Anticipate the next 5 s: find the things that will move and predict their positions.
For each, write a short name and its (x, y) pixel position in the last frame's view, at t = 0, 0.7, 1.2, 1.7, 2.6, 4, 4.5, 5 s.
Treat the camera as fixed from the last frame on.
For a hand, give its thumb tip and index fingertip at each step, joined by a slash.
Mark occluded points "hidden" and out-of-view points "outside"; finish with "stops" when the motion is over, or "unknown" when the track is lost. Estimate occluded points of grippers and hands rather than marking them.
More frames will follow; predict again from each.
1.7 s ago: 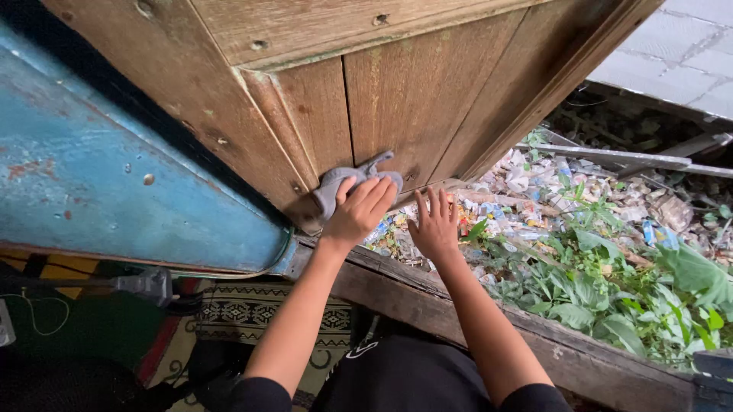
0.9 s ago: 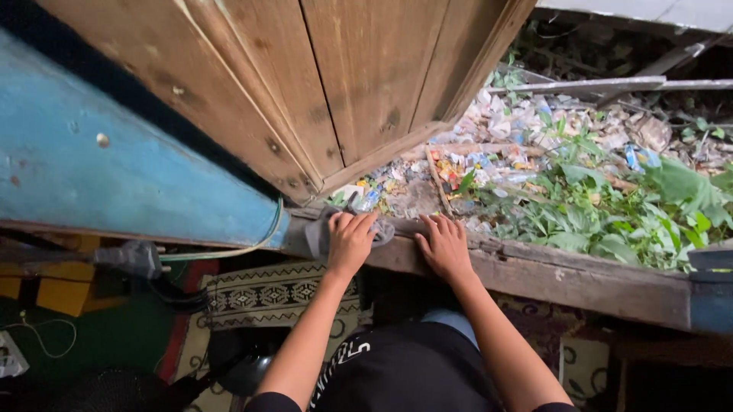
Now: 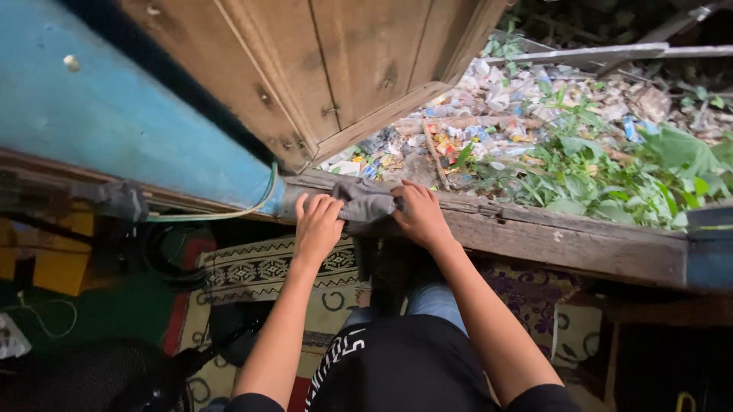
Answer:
gray cleaning cloth: (362, 203) (381, 201) (406, 215) (419, 216) (485, 219) (568, 245) (553, 247) (494, 233)
left hand: (341, 219)/(342, 203) (352, 216)/(356, 204) (412, 247)/(419, 206) (431, 245)/(442, 212) (501, 232)/(520, 209) (563, 280)/(616, 258) (548, 278)/(598, 261) (499, 261)/(533, 236)
right hand: (394, 216)/(394, 196) (421, 212)/(412, 198) (452, 233)/(449, 209) (503, 240)/(529, 219) (555, 245)/(579, 218) (615, 261)/(639, 238) (614, 261)/(638, 238) (554, 249)/(574, 222)

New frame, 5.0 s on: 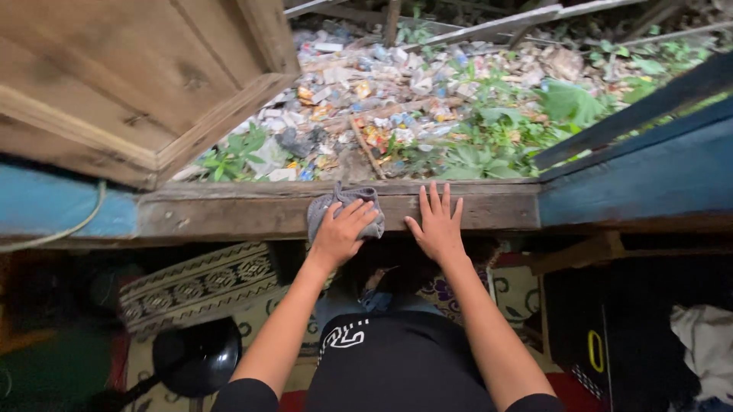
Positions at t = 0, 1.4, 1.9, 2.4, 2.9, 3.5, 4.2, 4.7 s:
gray cleaning cloth: (345, 214) (213, 223) (231, 211) (225, 216) (225, 206) (217, 207) (223, 194) (233, 196)
left hand: (359, 240)/(377, 211) (245, 224)/(233, 201) (259, 230)/(260, 201) (221, 222)/(212, 199) (212, 195)/(200, 185) (218, 243)/(198, 206) (188, 219)/(196, 198) (212, 201)/(197, 190)
right hand: (406, 219)/(422, 190) (301, 223)/(302, 192) (267, 218)/(256, 193) (252, 230)/(244, 202) (252, 221)/(244, 193) (254, 240)/(241, 198) (269, 209)/(246, 192) (262, 200)/(274, 197)

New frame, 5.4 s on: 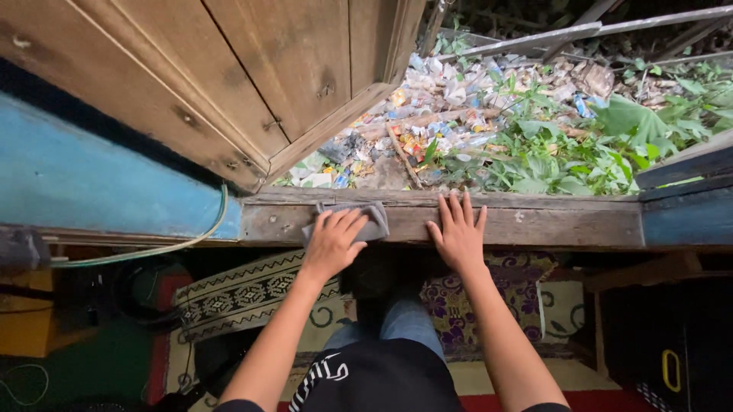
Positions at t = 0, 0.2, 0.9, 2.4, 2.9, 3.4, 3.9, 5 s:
gray cleaning cloth: (347, 224) (354, 224) (323, 218) (362, 223) (361, 224) (322, 220) (326, 220) (342, 220)
left hand: (365, 244)/(367, 215) (379, 244)/(381, 202) (347, 227)/(342, 198) (387, 237)/(397, 209) (388, 238)/(395, 206) (343, 229)/(339, 201) (348, 236)/(351, 202) (364, 231)/(363, 211)
right hand: (429, 224)/(440, 197) (429, 226)/(436, 197) (435, 224)/(442, 196) (421, 210)/(425, 192) (422, 209)/(425, 191) (421, 206)/(426, 184) (404, 210)/(406, 190) (403, 209)/(408, 188)

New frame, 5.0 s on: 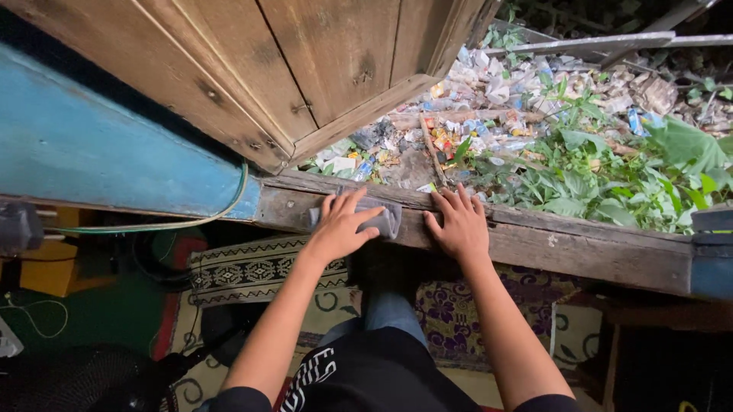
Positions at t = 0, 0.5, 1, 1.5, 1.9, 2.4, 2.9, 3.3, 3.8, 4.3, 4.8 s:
gray cleaning cloth: (357, 219) (352, 216) (349, 216) (351, 203) (359, 217) (355, 220) (357, 218) (371, 225) (356, 224) (416, 241) (445, 239)
left hand: (379, 234)/(381, 212) (373, 222)/(380, 203) (384, 238)/(383, 198) (368, 203)/(385, 189) (380, 238)/(389, 207) (382, 243)/(382, 209) (370, 225)/(386, 211) (386, 239)/(403, 219) (371, 235)/(385, 215) (420, 253)/(448, 237) (458, 250)/(480, 229)
right hand: (425, 215)/(433, 194) (425, 215)/(434, 195) (423, 214)/(430, 193) (423, 213)/(431, 191) (423, 213)/(431, 191) (422, 213)/(430, 191) (431, 211)/(433, 194) (435, 212)/(441, 196) (493, 226)/(515, 205) (508, 231)/(520, 214) (507, 233)/(524, 214)

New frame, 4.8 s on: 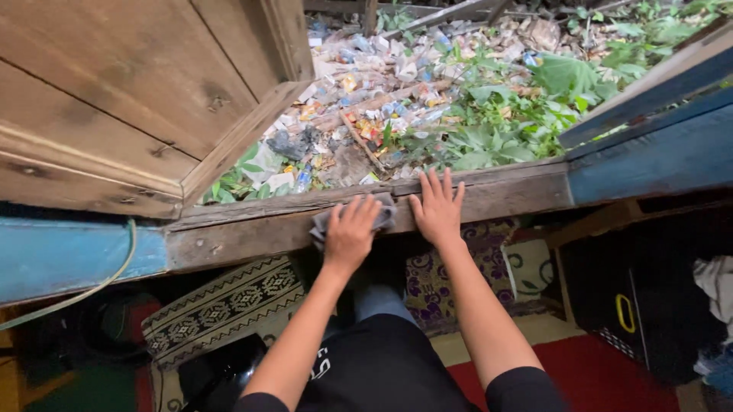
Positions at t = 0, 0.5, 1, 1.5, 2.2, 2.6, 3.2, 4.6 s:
gray cleaning cloth: (354, 220) (366, 205) (454, 208) (468, 199) (457, 202) (415, 206) (441, 204) (439, 195)
left hand: (371, 225)/(380, 201) (387, 207)/(384, 183) (460, 226)/(482, 199) (488, 216)/(509, 183) (466, 222)/(495, 194) (432, 224)/(447, 192) (453, 226)/(474, 189) (461, 213)/(471, 179)
right hand: (411, 197)/(421, 176) (469, 206)/(478, 180) (504, 199)/(512, 173) (508, 193)/(513, 169) (503, 195)/(510, 172) (503, 193)/(507, 174) stops

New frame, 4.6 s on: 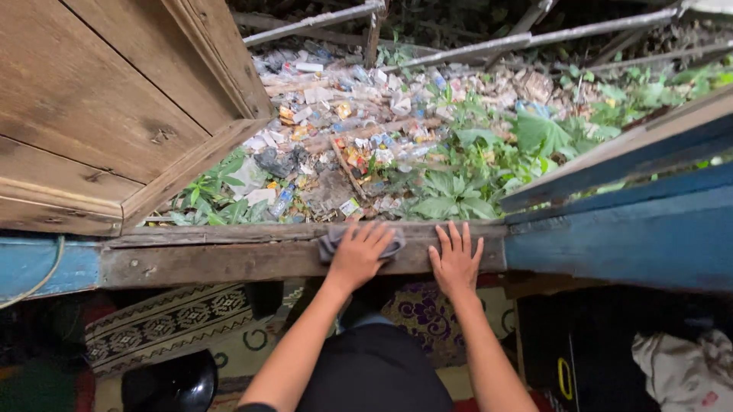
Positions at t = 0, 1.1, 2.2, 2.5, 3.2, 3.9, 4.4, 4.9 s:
gray cleaning cloth: (361, 241) (336, 244) (176, 261) (190, 258) (215, 258) (208, 248) (164, 215) (162, 156)
left hand: (383, 261)/(393, 230) (360, 264)/(365, 231) (205, 271)/(200, 245) (221, 275)/(212, 241) (235, 272)/(237, 245) (230, 264)/(229, 235) (173, 218)/(175, 197) (177, 159)/(178, 139)
right hand: (430, 249)/(438, 229) (427, 247)/(440, 224) (303, 255)/(309, 228) (292, 257)/(308, 230) (289, 255)/(305, 229) (278, 247)/(296, 224) (249, 208)/(251, 172) (240, 160)/(226, 123)

